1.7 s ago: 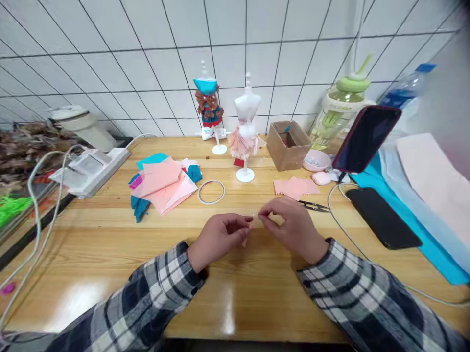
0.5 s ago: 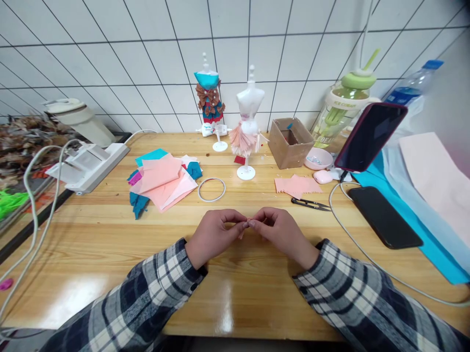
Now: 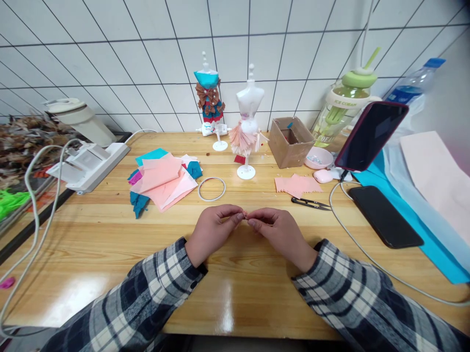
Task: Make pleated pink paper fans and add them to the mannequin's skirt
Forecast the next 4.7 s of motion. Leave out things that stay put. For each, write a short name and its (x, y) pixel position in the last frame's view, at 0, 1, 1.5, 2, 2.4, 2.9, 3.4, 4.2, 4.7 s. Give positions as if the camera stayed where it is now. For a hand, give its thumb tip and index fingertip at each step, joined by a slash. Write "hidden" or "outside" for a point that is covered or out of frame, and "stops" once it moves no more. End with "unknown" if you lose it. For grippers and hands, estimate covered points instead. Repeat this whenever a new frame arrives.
pleated pink paper fan: (245, 216) (248, 233) (243, 231) (251, 243) (248, 234) (250, 233) (250, 234) (245, 234) (249, 232)
left hand: (244, 215)/(246, 218) (245, 241)/(245, 246) (252, 224)/(246, 232) (248, 246)/(254, 250) (243, 234)/(248, 235) (244, 234)/(248, 235) (246, 234)/(249, 237) (250, 228)/(252, 227) (252, 224)/(248, 228)
right hand: (249, 221)/(245, 219) (253, 237)/(255, 240) (256, 233)/(253, 235) (252, 234)/(251, 240) (256, 226)/(251, 228) (253, 225)/(251, 232) (254, 231)/(253, 235) (258, 235)/(255, 233) (248, 232)/(248, 222)

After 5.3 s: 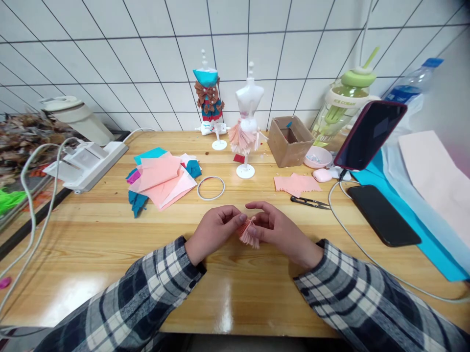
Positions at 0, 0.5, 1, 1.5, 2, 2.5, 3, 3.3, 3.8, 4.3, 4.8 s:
pleated pink paper fan: (250, 233) (249, 223) (254, 227) (253, 222) (250, 219) (262, 206) (261, 213) (261, 219) (262, 218) (262, 203) (253, 217)
thin white tape roll: (211, 189) (211, 189) (211, 189) (211, 189) (211, 189) (214, 187) (219, 188) (220, 188) stops
left hand: (250, 216)/(242, 227) (253, 231)/(250, 213) (252, 243)/(254, 216) (253, 235)/(253, 212) (246, 212)/(242, 215) (223, 202)/(225, 192) (216, 199)/(217, 199) (218, 196)/(218, 195) (220, 196)/(219, 196) (222, 198)/(224, 200) (222, 199)/(229, 188)
right hand: (249, 228)/(248, 209) (255, 222)/(251, 206) (255, 217)/(254, 203) (257, 214)/(257, 197) (253, 217)/(252, 203) (264, 214)/(254, 198) (270, 208)/(261, 197) (267, 210)/(269, 211) (268, 209)/(262, 206) (266, 213)/(264, 212) (263, 217)/(256, 214)

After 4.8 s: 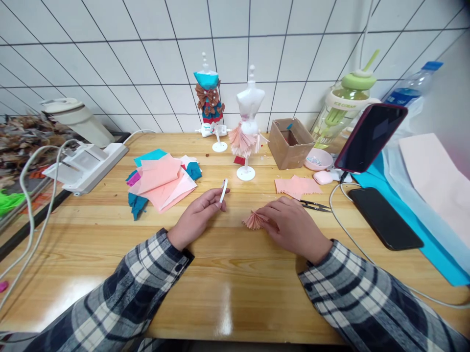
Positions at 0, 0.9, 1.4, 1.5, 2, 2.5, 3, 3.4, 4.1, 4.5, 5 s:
thin white tape roll: (223, 193) (238, 214) (238, 214) (238, 215) (239, 216) (243, 217) (230, 200) (217, 196) stops
left hand: (223, 202)/(229, 191) (245, 235)/(254, 230) (244, 234)/(254, 225) (245, 233)/(252, 226) (246, 231)/(251, 227) (242, 227)/(248, 227) (224, 206)/(229, 211) (223, 205)/(221, 188) (251, 231)/(256, 231) (248, 238)/(261, 221) (250, 230)/(261, 226)
right hand: (264, 220)/(257, 217) (255, 228)/(256, 223) (258, 223)/(256, 223) (260, 221)/(259, 223) (259, 223)/(255, 223) (259, 228)/(254, 232) (260, 231)/(254, 234) (262, 219)/(262, 223) (263, 217)/(262, 215) (259, 223)/(254, 220) (257, 223)/(254, 224)

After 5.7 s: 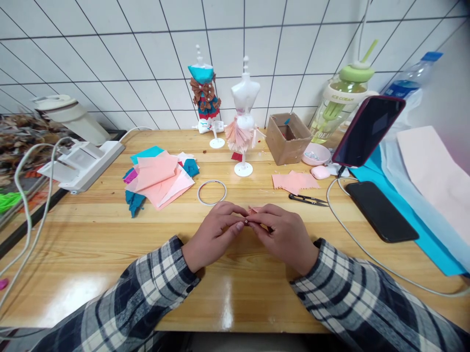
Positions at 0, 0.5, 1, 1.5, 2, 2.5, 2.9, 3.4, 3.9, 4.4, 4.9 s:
left hand: (245, 223)/(255, 226) (245, 227)/(256, 225) (245, 223)/(251, 222) (245, 225)/(254, 223) (243, 220)/(245, 224) (240, 220)/(245, 225) (243, 222)/(246, 227) (244, 224)/(248, 228) (248, 228)/(249, 232) (243, 231)/(248, 229) (236, 222)/(243, 223)
right hand: (253, 224)/(245, 220) (256, 223)/(250, 224) (253, 223)/(246, 214) (254, 223)/(249, 223) (250, 225)/(242, 224) (249, 229)/(240, 226) (251, 226)/(245, 226) (251, 224)/(248, 226) (250, 224)/(249, 225) (285, 170)/(284, 172) (293, 127)/(291, 130)

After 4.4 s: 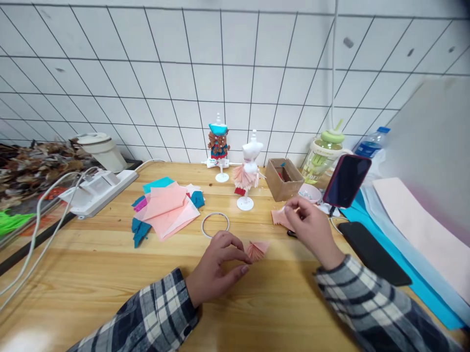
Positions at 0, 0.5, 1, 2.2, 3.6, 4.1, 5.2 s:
pleated pink paper fan: (256, 251) (254, 253) (253, 252) (250, 256) (246, 257) stops
left hand: (249, 267)/(253, 265) (243, 256)/(248, 258) (239, 250)/(246, 250) (245, 254)/(249, 253) (242, 257)/(248, 254) (237, 257)/(241, 260) (239, 260)/(241, 266)
right hand: (285, 209)/(285, 211) (289, 171)/(288, 173) (292, 178)/(289, 172) (252, 251)/(253, 254) (264, 250)/(263, 256) (254, 265)/(255, 267) (250, 266)/(247, 267)

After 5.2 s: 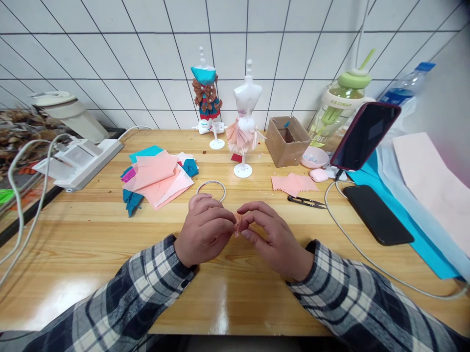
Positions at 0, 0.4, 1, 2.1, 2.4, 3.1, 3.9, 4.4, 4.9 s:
pleated pink paper fan: (239, 224) (240, 224) (239, 223) (239, 226) (241, 219) (244, 224) (234, 217) (247, 213) (280, 131)
left hand: (232, 225)/(235, 231) (232, 226)/(239, 230) (231, 227)/(235, 227) (238, 226)/(238, 225) (237, 216)/(233, 214) (245, 222)/(237, 209) (246, 227)/(238, 209) (250, 222)/(247, 202) (255, 159)/(254, 167)
right hand: (245, 231)/(241, 232) (242, 232)/(238, 230) (245, 230)/(249, 207) (244, 228)/(246, 227) (242, 225)/(244, 209) (246, 215)/(243, 218) (242, 218)/(237, 212) (253, 204)/(251, 208) (285, 116)/(279, 123)

